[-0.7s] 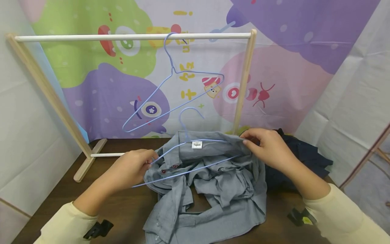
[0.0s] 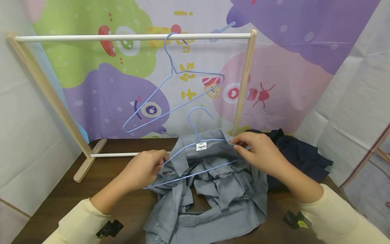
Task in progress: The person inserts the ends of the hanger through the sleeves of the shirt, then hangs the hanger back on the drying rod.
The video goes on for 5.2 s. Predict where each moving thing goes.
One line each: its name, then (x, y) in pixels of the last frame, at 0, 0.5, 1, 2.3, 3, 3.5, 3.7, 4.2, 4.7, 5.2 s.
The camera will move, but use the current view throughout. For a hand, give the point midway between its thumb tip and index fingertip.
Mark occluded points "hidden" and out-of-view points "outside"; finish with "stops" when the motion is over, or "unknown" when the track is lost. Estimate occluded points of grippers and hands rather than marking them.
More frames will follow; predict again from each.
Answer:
light blue wire hanger: (198, 157) (204, 156) (205, 157) (206, 156) (207, 156) (206, 160) (205, 163) (205, 164) (206, 160) (209, 156)
left hand: (163, 160) (169, 162) (173, 164) (173, 165) (175, 165) (176, 163) (178, 162) (170, 167) (159, 161) (162, 165)
right hand: (230, 144) (219, 151) (212, 156) (227, 141) (231, 140) (230, 143) (228, 144) (229, 144) (230, 143) (232, 142)

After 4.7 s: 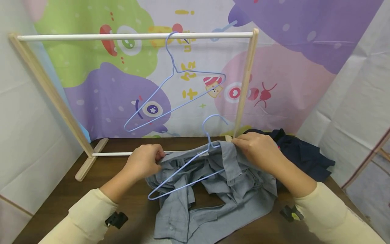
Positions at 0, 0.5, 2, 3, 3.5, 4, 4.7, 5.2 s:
light blue wire hanger: (207, 159) (210, 156) (214, 147) (213, 147) (221, 143) (224, 142) (226, 145) (227, 135)
grey button-up shirt: (218, 186) (218, 185) (215, 183) (216, 184) (216, 180) (215, 177) (212, 180) (213, 176)
left hand: (160, 160) (163, 164) (146, 148) (190, 161) (167, 156) (153, 154) (133, 135) (166, 165)
right hand: (231, 143) (234, 141) (236, 137) (236, 138) (243, 137) (246, 138) (250, 140) (251, 133)

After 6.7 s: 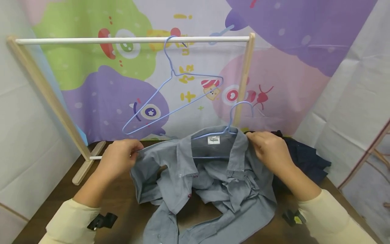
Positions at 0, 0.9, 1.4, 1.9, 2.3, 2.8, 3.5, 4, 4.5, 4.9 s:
light blue wire hanger: (222, 142) (213, 148) (208, 147) (200, 150) (191, 148) (170, 149) (148, 155) (136, 158) (125, 162) (117, 162)
grey button-up shirt: (208, 183) (209, 186) (208, 186) (207, 187) (202, 185) (190, 186) (176, 186) (167, 186) (157, 188) (148, 188)
left hand: (140, 148) (172, 151) (167, 150) (164, 152) (156, 151) (136, 153) (115, 163) (104, 169) (94, 174) (88, 174)
right hand: (244, 137) (236, 141) (240, 143) (241, 146) (240, 146) (242, 139) (241, 110) (237, 99) (234, 101) (234, 102)

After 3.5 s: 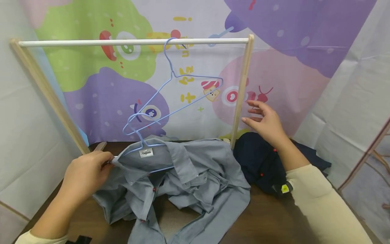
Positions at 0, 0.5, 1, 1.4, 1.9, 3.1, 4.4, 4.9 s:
light blue wire hanger: (148, 155) (136, 158) (125, 163) (117, 162) (110, 158) (95, 122) (78, 81) (85, 94)
grey button-up shirt: (175, 186) (167, 187) (157, 188) (148, 188) (136, 186) (115, 170) (104, 140) (107, 146)
left hand: (116, 163) (104, 169) (94, 174) (89, 175) (81, 172) (62, 132) (39, 92) (48, 104)
right hand: (240, 111) (237, 100) (234, 102) stops

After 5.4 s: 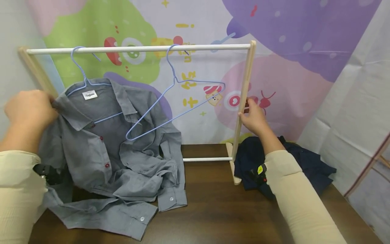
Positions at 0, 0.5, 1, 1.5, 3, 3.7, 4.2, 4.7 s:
left hand: (58, 109) (57, 109) (75, 120) (123, 148) (216, 167) (239, 167) (244, 159) (249, 164)
right hand: (236, 108) (236, 108) (240, 125) (244, 146) (290, 161) (314, 160) (310, 160) (296, 167)

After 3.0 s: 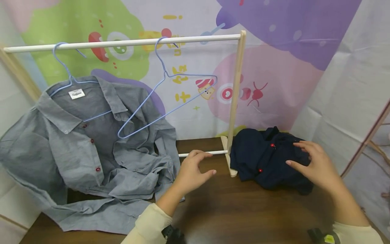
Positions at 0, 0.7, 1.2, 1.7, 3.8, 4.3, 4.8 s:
navy shirt with red buttons: (274, 159) (274, 159) (276, 158) (272, 158) (271, 192) (260, 195) (244, 196)
left hand: (211, 161) (234, 160) (239, 152) (244, 156) (240, 200) (229, 205) (215, 209)
right hand: (284, 152) (307, 149) (303, 150) (289, 157) unknown

